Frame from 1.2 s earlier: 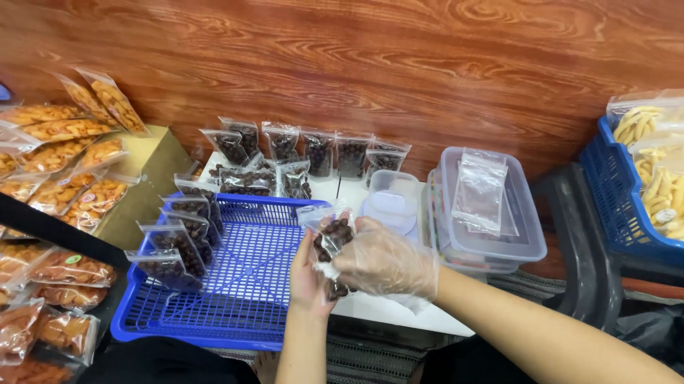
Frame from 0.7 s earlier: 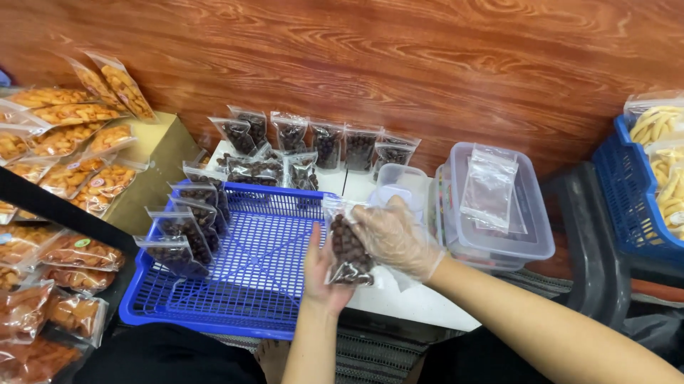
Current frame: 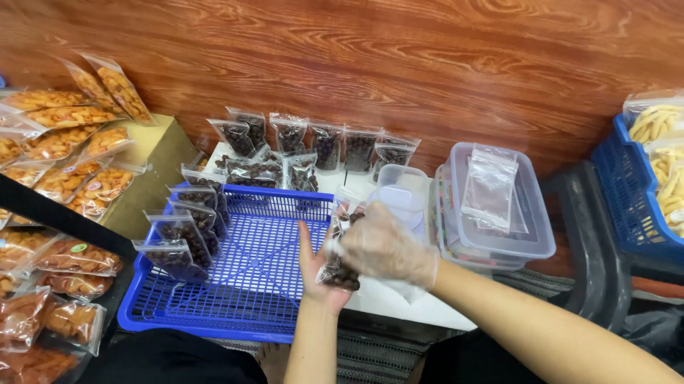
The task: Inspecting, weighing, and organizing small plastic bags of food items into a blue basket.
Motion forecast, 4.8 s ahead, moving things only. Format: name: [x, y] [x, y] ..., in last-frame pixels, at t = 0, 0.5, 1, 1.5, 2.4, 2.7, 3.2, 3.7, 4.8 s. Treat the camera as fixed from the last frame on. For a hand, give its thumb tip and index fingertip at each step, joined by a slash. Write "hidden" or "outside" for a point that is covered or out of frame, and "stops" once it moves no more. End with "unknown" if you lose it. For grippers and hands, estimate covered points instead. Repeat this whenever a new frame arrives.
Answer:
small clear zip bag of dark round snacks: [342, 245] [352, 259] [336, 239] [341, 251] [365, 227] [350, 225] [337, 217] [328, 218] [348, 235]
crumpled white tissue: [332, 247] [335, 246] [338, 245] [341, 244] [369, 219] [358, 229] [358, 222] [341, 216] [363, 217]
left hand: [300, 227]/[349, 211] [317, 217]/[361, 206] [303, 223]/[343, 210] [318, 220]/[358, 208] [361, 218]/[342, 199] [349, 221]/[330, 204] [332, 230]/[320, 206] [340, 231]/[313, 205] [330, 225]/[354, 208]
right hand: [339, 260]/[353, 259] [353, 220]/[364, 220] [329, 268]/[338, 270] [349, 256]/[355, 252] [377, 216]/[374, 208] [362, 214]/[366, 210] [356, 231]/[357, 188] [348, 230]/[337, 226] [358, 232]/[351, 225]

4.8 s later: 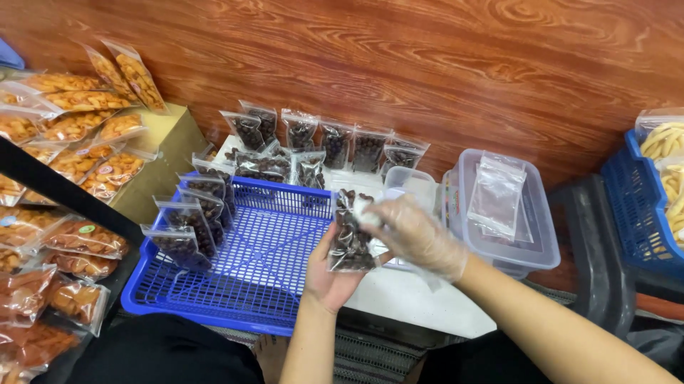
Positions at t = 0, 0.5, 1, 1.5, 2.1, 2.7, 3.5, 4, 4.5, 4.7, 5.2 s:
small clear zip bag of dark round snacks: [351, 233] [356, 243] [356, 233] [365, 246] [363, 246] [357, 244] [339, 237] [371, 252] [417, 179] [410, 192] [409, 201]
crumpled white tissue: [367, 215] [345, 221] [345, 217] [352, 209] [346, 206] [341, 207] hidden hidden [362, 270] stops
left hand: [334, 222]/[358, 206] [326, 228]/[354, 211] [365, 252]/[346, 200] [389, 245]/[358, 201] [385, 245]/[364, 207] [375, 249]/[352, 202] [342, 219]/[331, 203] [393, 246]/[371, 225] [336, 215]/[323, 204] [348, 220]/[337, 207] [339, 218]/[338, 206]
right hand: [362, 230]/[354, 222] [353, 242]/[348, 237] [365, 228]/[358, 229] [364, 214]/[356, 209] [362, 206]/[350, 203] [358, 218]/[356, 222] [367, 278]/[371, 269] [381, 215]/[376, 212] [431, 170]/[426, 163] [421, 192]/[417, 185] [431, 198]/[426, 187]

